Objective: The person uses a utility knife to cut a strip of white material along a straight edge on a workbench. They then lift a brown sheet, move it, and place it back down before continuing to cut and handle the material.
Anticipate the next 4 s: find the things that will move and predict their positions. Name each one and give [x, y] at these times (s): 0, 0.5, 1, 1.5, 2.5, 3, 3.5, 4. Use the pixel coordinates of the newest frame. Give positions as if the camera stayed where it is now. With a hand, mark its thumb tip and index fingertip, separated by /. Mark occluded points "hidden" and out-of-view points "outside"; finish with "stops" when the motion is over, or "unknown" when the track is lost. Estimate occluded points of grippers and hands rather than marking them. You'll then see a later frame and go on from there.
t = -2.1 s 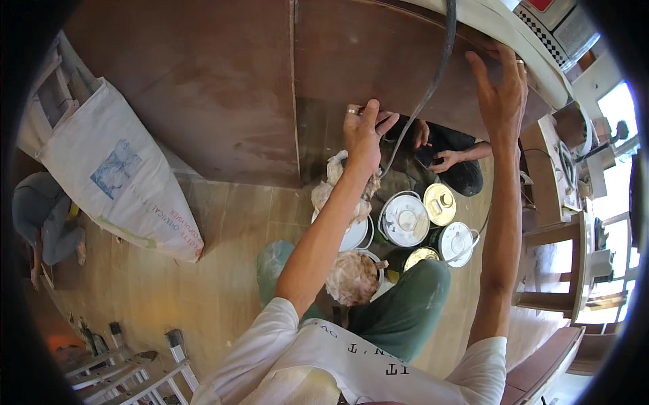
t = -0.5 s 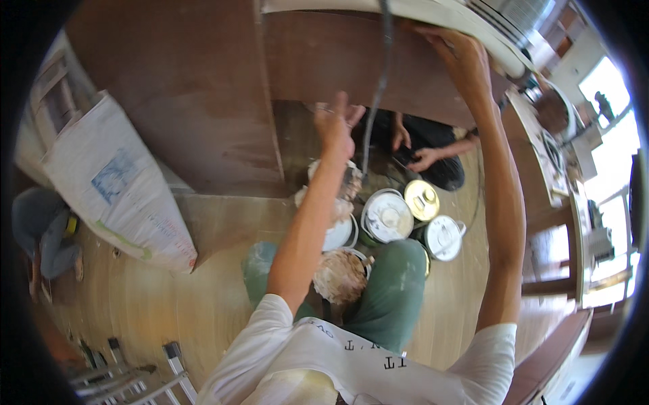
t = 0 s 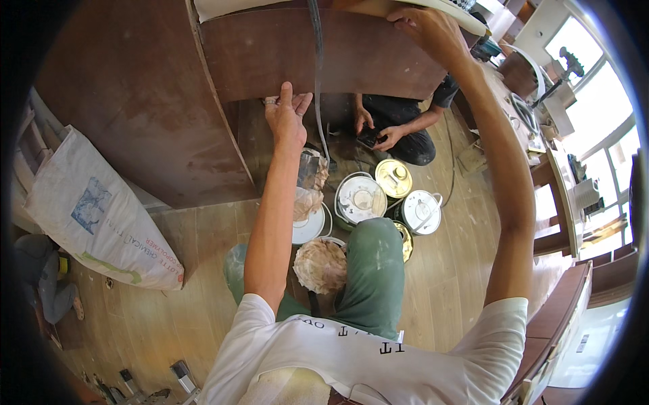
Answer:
brown laminate sheet: [330, 56] [335, 54] [334, 57] [334, 57] [329, 59] [336, 51] [334, 53] [369, 85]
left hand: [287, 84]/[284, 86] [289, 84]/[286, 89] [287, 86]/[286, 91] [273, 84]/[274, 87] [276, 86]/[273, 93] [283, 82]/[283, 90] [285, 84]/[285, 90] [303, 115]/[307, 115]
right hand: [398, 25]/[396, 19] [402, 27]/[397, 19] [400, 29]/[397, 24] [405, 35]/[407, 24] [443, 55]/[449, 54] [453, 56]/[457, 56] [454, 61]/[457, 61] [481, 95]/[483, 94]

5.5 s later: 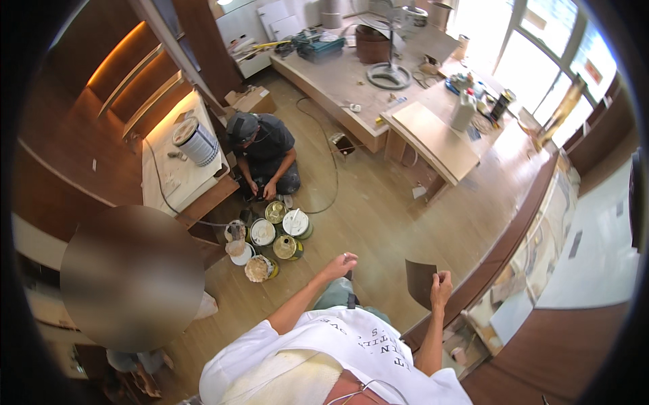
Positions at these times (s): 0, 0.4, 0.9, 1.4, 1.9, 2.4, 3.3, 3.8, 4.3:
brown laminate sheet: [421, 282] [429, 243] [455, 212] [447, 213] [438, 221] [452, 215] [470, 216] [466, 221] [457, 206]
left hand: [356, 262]/[356, 259] [380, 230]/[379, 227] [444, 203]/[438, 200] [425, 240]/[410, 238] unknown
right hand: [436, 273]/[439, 274] [445, 230]/[448, 230] [460, 206]/[461, 203] [448, 210]/[443, 203] [445, 209]/[443, 205] [455, 209]/[451, 204] [474, 209]/[474, 207] [473, 210]/[473, 207] [460, 197]/[460, 193]

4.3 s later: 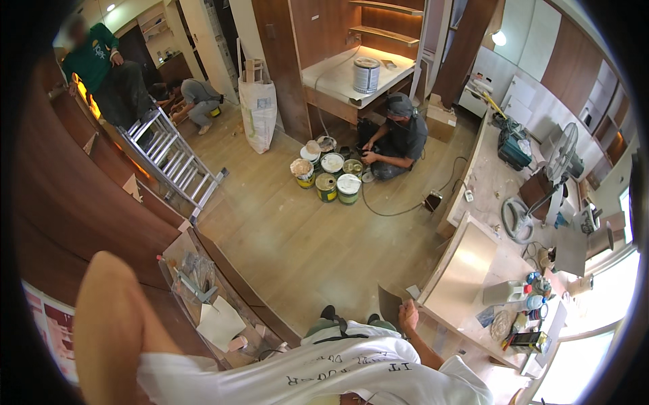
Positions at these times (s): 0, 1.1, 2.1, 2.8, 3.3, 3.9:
brown laminate sheet: [390, 307] [460, 284] [554, 339] [573, 270] [564, 291] [564, 333]
white strip: hidden [540, 339] [540, 339] [532, 349] [523, 353] [523, 353]
right hand: [401, 307]/[405, 306] [476, 359]/[478, 358] [512, 399]/[512, 397] [527, 370]/[526, 369] [536, 326]/[534, 325] [532, 301]/[528, 302]

